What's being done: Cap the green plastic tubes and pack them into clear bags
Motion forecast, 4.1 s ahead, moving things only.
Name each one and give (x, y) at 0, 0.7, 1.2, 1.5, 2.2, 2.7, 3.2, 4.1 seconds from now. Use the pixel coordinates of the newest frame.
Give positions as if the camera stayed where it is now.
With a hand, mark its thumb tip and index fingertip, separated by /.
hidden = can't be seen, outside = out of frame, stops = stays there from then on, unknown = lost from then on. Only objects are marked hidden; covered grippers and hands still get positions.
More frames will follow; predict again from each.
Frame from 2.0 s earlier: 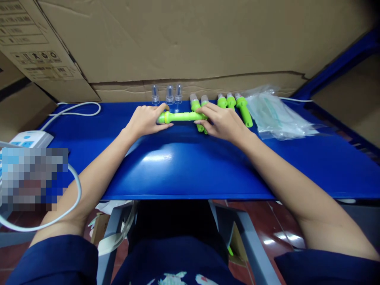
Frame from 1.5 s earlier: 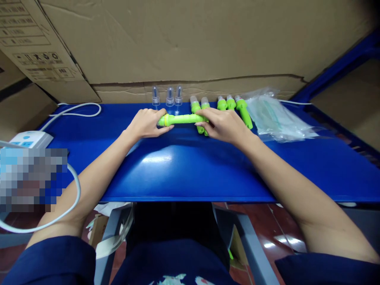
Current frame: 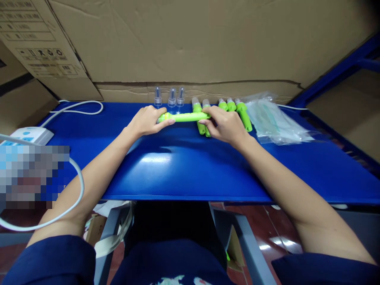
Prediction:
green plastic tube: (185, 117) (185, 120) (187, 111) (186, 115) (189, 115) (188, 118) (189, 120) (239, 93)
left hand: (174, 121)/(163, 120) (174, 121)/(164, 121) (175, 112)/(165, 114) (178, 121)/(165, 116) (174, 123)/(165, 115) (178, 125)/(167, 115) (181, 129)/(168, 115) (167, 114)/(161, 91)
right hand: (200, 120)/(197, 113) (198, 121)/(200, 118) (201, 114)/(199, 101) (201, 116)/(198, 108) (202, 111)/(203, 112) (193, 120)/(195, 116) (193, 119)/(196, 123) (243, 86)/(247, 89)

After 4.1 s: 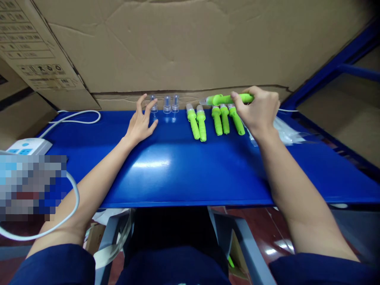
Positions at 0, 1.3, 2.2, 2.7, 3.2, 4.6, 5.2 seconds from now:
green plastic tube: (230, 99) (208, 120) stops
green plastic tube: (217, 120) (217, 120) (217, 120) (217, 120) (223, 127) (220, 122) (203, 135)
clear plastic cap: (153, 104) (153, 104) (153, 104) (153, 102) (153, 106) (159, 120) (168, 118)
left hand: (162, 121)/(156, 100) (154, 123)/(154, 106) (155, 117)/(155, 105) (158, 110)/(156, 100) (155, 114)/(156, 103) (157, 123)/(155, 116) (168, 119)/(165, 115)
right hand: (233, 93)/(238, 96) (206, 124)/(210, 121) (214, 116)/(213, 108) (214, 118)/(214, 112) (214, 118)/(215, 111) (215, 109)/(220, 96) (197, 123)/(183, 116)

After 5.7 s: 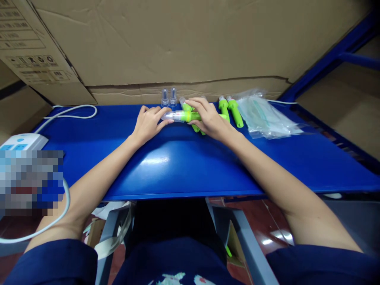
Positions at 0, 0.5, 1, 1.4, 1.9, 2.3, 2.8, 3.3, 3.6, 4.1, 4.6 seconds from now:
green plastic tube: (201, 116) (197, 119) (190, 120) (175, 117) (175, 113) (180, 112) (181, 112) (178, 111) (177, 113) (178, 114) (180, 112)
clear plastic cap: (172, 116) (174, 118) (169, 120) (150, 117) (152, 117) stops
left hand: (174, 119)/(170, 112) (176, 127)/(173, 112) (180, 126)/(168, 116) (157, 109)/(151, 117) (158, 107)/(149, 123) (165, 109)/(156, 121) (170, 122)/(157, 117) (165, 113)/(153, 119) (166, 113)/(153, 121) (170, 118)/(153, 119) (170, 120)/(154, 126)
right hand: (190, 120)/(180, 102) (186, 122)/(181, 114) (181, 122)/(178, 112) (186, 122)/(188, 112) (192, 117)/(189, 109) (195, 108)/(194, 109) (203, 100)/(202, 118) (190, 115)/(191, 105) (192, 113)/(193, 110) (192, 109)/(194, 117) (194, 113)/(191, 107)

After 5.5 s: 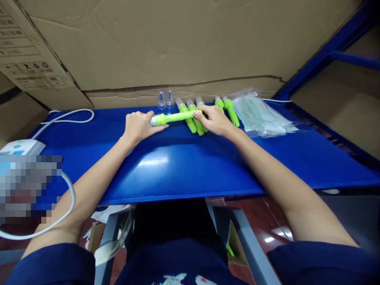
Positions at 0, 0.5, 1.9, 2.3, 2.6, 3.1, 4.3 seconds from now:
green plastic tube: (177, 116) (176, 115) (176, 126) (177, 125) (178, 124) (191, 105) (225, 93)
clear plastic cap: (153, 121) (149, 119) hidden hidden hidden (162, 109) (204, 95)
left hand: (165, 126)/(150, 121) (167, 123)/(155, 113) (168, 127)/(158, 129) (166, 122)/(158, 126) (166, 125)/(157, 124) (158, 113)/(153, 107) (155, 115)/(152, 109)
right hand: (190, 112)/(195, 120) (188, 116)/(188, 110) (177, 126)/(187, 123) (179, 123)/(192, 132) (179, 125)/(186, 128) (193, 108)/(194, 104) (224, 89)/(228, 90)

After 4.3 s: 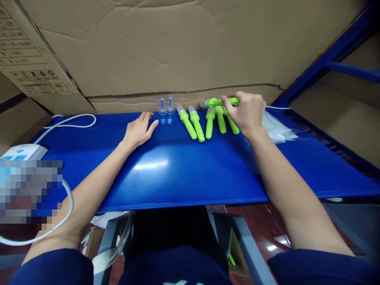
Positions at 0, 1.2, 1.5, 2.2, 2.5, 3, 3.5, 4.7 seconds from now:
green plastic tube: (224, 101) (207, 124) (208, 122) (203, 120) (206, 124) stops
left hand: (156, 121)/(153, 115) (159, 124)/(156, 125) (159, 124)/(156, 126) (160, 127)/(156, 128) (162, 127)/(158, 128) (165, 127)/(163, 125) (168, 117)/(171, 112) (161, 118)/(161, 103)
right hand: (224, 97)/(228, 98) (196, 118)/(206, 118) (196, 123)/(205, 118) (195, 125)/(199, 117) (200, 114)/(204, 114) (222, 106)/(226, 106) (221, 113)/(224, 109) (213, 120)/(216, 111)

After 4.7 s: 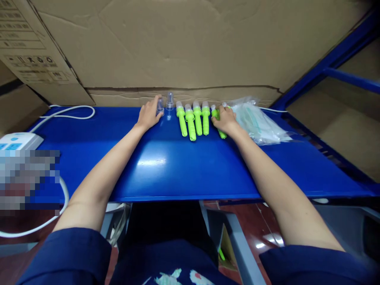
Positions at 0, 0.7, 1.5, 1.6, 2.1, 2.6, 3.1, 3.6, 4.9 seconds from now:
green plastic tube: (218, 123) (219, 125) (195, 115) (189, 117) (182, 124) (183, 131) (177, 123) (176, 119) (175, 117)
clear plastic cap: (160, 105) (149, 114) (148, 113) (151, 113) (163, 117) (168, 129) (159, 122) (156, 121) (155, 119)
left hand: (161, 114)/(161, 98) (151, 121)/(150, 105) (154, 115)/(148, 105) (156, 110)/(153, 102) (169, 119)/(171, 112) (176, 135)/(174, 121) (167, 126)/(163, 118) (163, 124)/(160, 117) (164, 122)/(156, 117)
right hand: (213, 118)/(216, 110) (213, 121)/(216, 110) (202, 116)/(194, 102) (197, 119)/(187, 105) (187, 125)/(173, 118) (177, 134)/(170, 116) (180, 126)/(181, 109) (191, 120)/(188, 114) (193, 113)/(186, 112)

